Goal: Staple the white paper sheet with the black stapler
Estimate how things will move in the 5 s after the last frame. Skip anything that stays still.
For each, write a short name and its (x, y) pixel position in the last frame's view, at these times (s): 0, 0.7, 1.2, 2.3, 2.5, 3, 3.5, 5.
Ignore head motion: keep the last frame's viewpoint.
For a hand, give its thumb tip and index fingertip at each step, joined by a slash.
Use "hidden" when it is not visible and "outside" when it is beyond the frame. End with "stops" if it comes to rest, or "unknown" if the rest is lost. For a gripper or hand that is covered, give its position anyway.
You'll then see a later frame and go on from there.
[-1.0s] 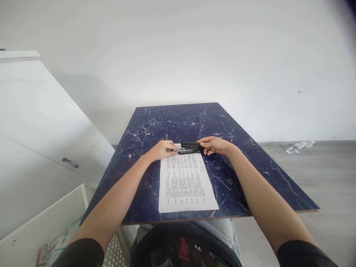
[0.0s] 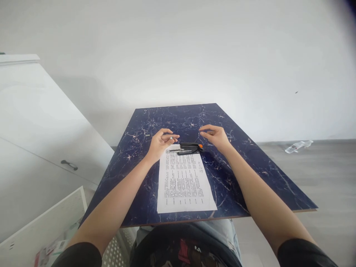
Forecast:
small staple strip: (172, 138) (179, 144) (219, 131) (216, 133) stops
small staple strip: hidden hidden (147, 136) (157, 135) (162, 135) (169, 139) (171, 143) (174, 148)
left hand: (175, 140)/(172, 135) (186, 149)/(183, 140) (145, 138)/(145, 134) (158, 136)/(159, 134) (162, 135)/(163, 135) (168, 139)/(171, 137) (172, 142)/(172, 140) (179, 152)/(180, 149)
right hand: (200, 135)/(198, 132) (186, 147)/(181, 148) (220, 133)/(219, 130) (218, 131)/(220, 131) (219, 129)/(218, 130) (191, 143)/(188, 140) (189, 148)/(186, 143) (190, 148)/(185, 144)

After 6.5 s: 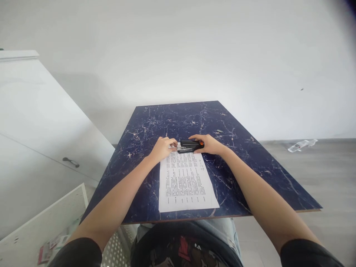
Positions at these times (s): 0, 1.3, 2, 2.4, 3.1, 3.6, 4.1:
black stapler: (190, 146) (203, 136) (204, 139) (200, 140) (194, 140) (193, 143) (208, 139)
right hand: (195, 152)/(189, 140) (203, 140)/(201, 135) (205, 144)/(204, 139) (202, 145)/(201, 141) (194, 129)/(193, 136) (191, 132)/(193, 138) (190, 134)/(191, 138)

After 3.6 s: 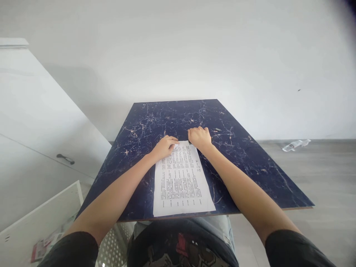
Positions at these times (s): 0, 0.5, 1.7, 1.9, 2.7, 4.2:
black stapler: (191, 141) (206, 137) (188, 144) (172, 159) (191, 154) (153, 150)
white printed paper sheet: (181, 177) (181, 177) (181, 177) (181, 177) (194, 175) (149, 167)
left hand: (173, 144)/(180, 144) (173, 144)/(180, 144) (172, 145)/(179, 145) (173, 145)/(177, 146) (158, 140)/(167, 140) (163, 140)/(167, 143)
right hand: (190, 130)/(191, 136) (188, 132)/(189, 136) (188, 127)/(191, 141) (167, 146)/(173, 155) (196, 158)/(186, 150) (169, 143)/(172, 147)

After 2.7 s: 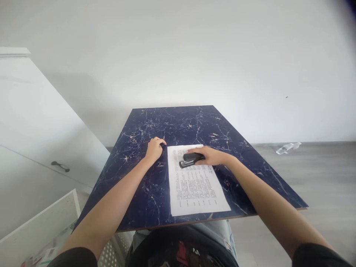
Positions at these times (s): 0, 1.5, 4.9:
black stapler: (191, 159) (148, 154) (148, 154)
white printed paper sheet: (195, 180) (148, 173) (148, 173)
right hand: (196, 163)/(186, 155) (169, 149)/(172, 152) (202, 133)/(200, 132)

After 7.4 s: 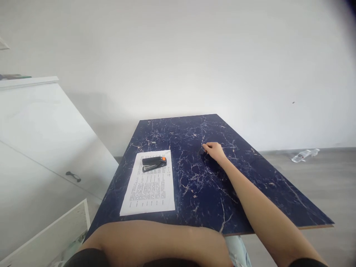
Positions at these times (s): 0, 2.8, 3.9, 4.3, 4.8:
black stapler: (155, 163) (191, 164) (188, 160) stops
white printed paper sheet: (151, 182) (194, 184) stops
left hand: outside outside (167, 154)/(171, 155) (166, 150)/(168, 153) (177, 164)/(178, 162)
right hand: (203, 146)/(207, 153) (193, 169)/(195, 164) (197, 150)/(199, 157) (197, 149)/(199, 156) (192, 165)/(192, 157)

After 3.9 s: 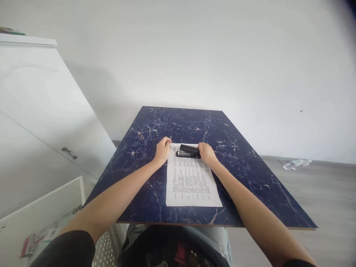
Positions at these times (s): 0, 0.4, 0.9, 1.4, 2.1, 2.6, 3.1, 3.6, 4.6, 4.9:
small staple strip: hidden hidden hidden hidden hidden hidden (188, 147) (211, 136) (220, 131) (219, 132)
small staple strip: hidden hidden hidden hidden hidden hidden hidden hidden (157, 134) (166, 134)
left hand: (168, 143)/(172, 144) (168, 139)/(170, 142) (178, 154)/(179, 152) (176, 144)/(175, 145) (164, 136)/(173, 137) (161, 132)/(164, 136) (190, 148)/(193, 145) (167, 131)/(168, 132) (156, 136)/(160, 135) (165, 134)/(165, 132)
right hand: (200, 143)/(200, 150) (200, 142)/(200, 149) (192, 157)/(193, 150) (194, 155)/(196, 151) (200, 151)/(192, 149) (194, 155)/(195, 150) (190, 157)/(190, 151) (210, 136)/(212, 135) (220, 132)/(219, 134) (202, 141)/(200, 143)

